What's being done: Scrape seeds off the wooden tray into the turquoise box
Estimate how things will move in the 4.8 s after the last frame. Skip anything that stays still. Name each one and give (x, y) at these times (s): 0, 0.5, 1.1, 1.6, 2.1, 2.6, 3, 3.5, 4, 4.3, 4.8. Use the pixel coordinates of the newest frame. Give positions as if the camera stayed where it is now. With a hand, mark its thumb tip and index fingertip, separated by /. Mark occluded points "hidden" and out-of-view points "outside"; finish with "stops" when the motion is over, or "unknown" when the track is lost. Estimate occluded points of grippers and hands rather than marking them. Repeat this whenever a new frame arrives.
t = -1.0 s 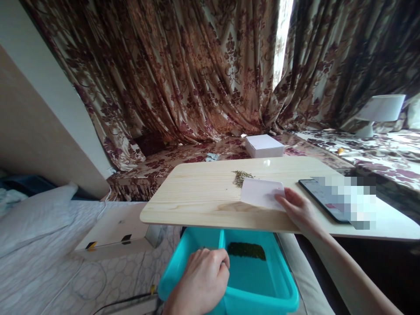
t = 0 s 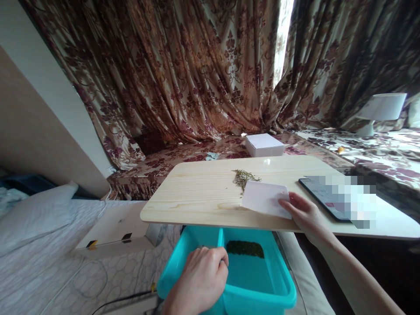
white plastic scraper: (266, 199) (270, 196) (261, 206) (261, 197) (266, 195) (280, 188) (283, 188) (283, 190) (280, 189) (279, 190) (283, 193)
turquoise divided plastic box: (224, 268) (241, 270) (262, 269) (262, 269) (257, 266) (233, 263) stops
left hand: (218, 261)/(227, 269) (239, 263)/(243, 273) (265, 275)/(263, 278) (264, 276)/(263, 279) (255, 274)/(257, 276) (228, 272)/(237, 275) (229, 273)/(238, 277) (230, 273)/(238, 276) (228, 272)/(237, 275) stops
right hand: (279, 198)/(279, 197) (282, 197)/(282, 194) (274, 205)/(273, 202) (272, 197)/(273, 196) (279, 197)/(278, 194) (294, 190)/(294, 186) (299, 191)/(297, 185) (298, 192)/(296, 185) (294, 192)/(292, 187) (293, 192)/(291, 187) (297, 196)/(296, 191)

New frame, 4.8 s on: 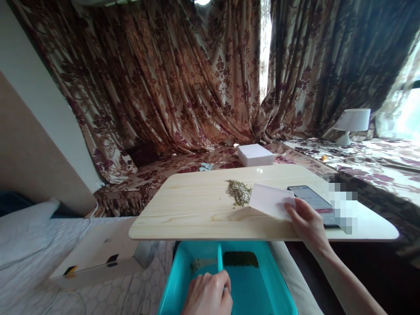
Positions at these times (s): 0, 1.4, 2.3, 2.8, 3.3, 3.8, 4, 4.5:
white plastic scraper: (272, 202) (271, 209) (256, 195) (266, 197) (266, 200) (259, 200) (263, 199) (264, 203)
right hand: (284, 204)/(283, 199) (285, 210)/(284, 205) (267, 195)/(266, 194) (278, 198)/(279, 197) (277, 200)/(277, 199) (272, 198)/(270, 197) (277, 201)/(275, 200) (276, 203)/(276, 202)

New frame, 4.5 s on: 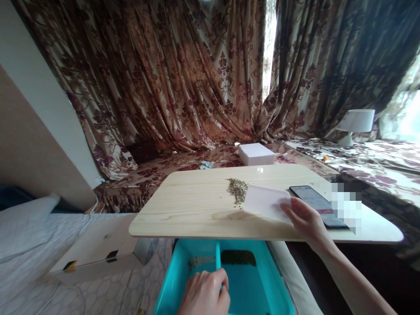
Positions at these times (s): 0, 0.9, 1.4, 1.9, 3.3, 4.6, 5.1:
white plastic scraper: (266, 202) (266, 200) (277, 207) (274, 210) (269, 209) (275, 195) (273, 197)
turquoise divided plastic box: (221, 279) (221, 279) (224, 279) (263, 281) (262, 277) hidden hidden
left hand: (218, 288)/(227, 291) (218, 284)/(226, 289) (221, 282)/(230, 287) (266, 300)/(265, 296) (268, 294)/(266, 294) unknown
right hand: (279, 203)/(279, 201) (277, 201)/(278, 201) (291, 208)/(291, 206) (287, 212)/(288, 208) (283, 210)/(281, 206) (289, 195)/(288, 192) (286, 198)/(285, 194)

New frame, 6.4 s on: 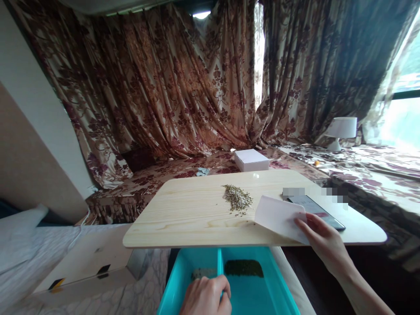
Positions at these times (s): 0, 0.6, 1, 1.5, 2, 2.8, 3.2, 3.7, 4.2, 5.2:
white plastic scraper: (281, 218) (271, 215) (267, 227) (269, 208) (266, 206) (263, 209) (266, 211) (265, 210) (262, 211) (260, 213)
right hand: (295, 219)/(294, 215) (283, 216)/(285, 213) (281, 224)/(280, 221) (279, 208)/(280, 206) (277, 207)/(278, 204) (274, 207)/(275, 206) (277, 209)/(278, 207) (275, 209)/(277, 207) (274, 209)/(275, 207) (271, 211)/(272, 210)

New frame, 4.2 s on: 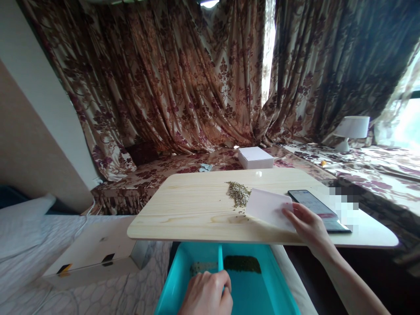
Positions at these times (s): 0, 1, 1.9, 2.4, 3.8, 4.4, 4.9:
white plastic scraper: (269, 209) (266, 211) (272, 210) (268, 207) (256, 219) (271, 207) (265, 205)
left hand: (221, 290)/(230, 293) (218, 288)/(228, 293) (218, 287)/(228, 292) (218, 288)/(227, 293) (213, 285)/(223, 289) (219, 288)/(229, 291) (218, 287)/(227, 291)
right hand: (282, 208)/(282, 205) (278, 210)/(279, 209) (286, 210)/(286, 207) (278, 207)/(280, 204) (267, 215)/(265, 214) (283, 205)/(284, 203) (278, 204)/(279, 202)

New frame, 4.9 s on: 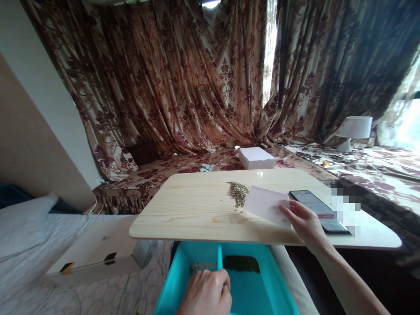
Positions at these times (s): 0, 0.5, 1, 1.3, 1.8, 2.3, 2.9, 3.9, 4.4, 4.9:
white plastic scraper: (267, 206) (263, 206) (272, 209) (269, 208) (271, 212) (267, 211) (264, 207) (262, 210) stops
right hand: (280, 205)/(281, 203) (274, 203)/(274, 202) (283, 207)/(284, 205) (279, 207)/(280, 204) (284, 213)/(284, 208) (279, 211)/(280, 207) (274, 208)/(276, 205) (272, 210)/(273, 206) stops

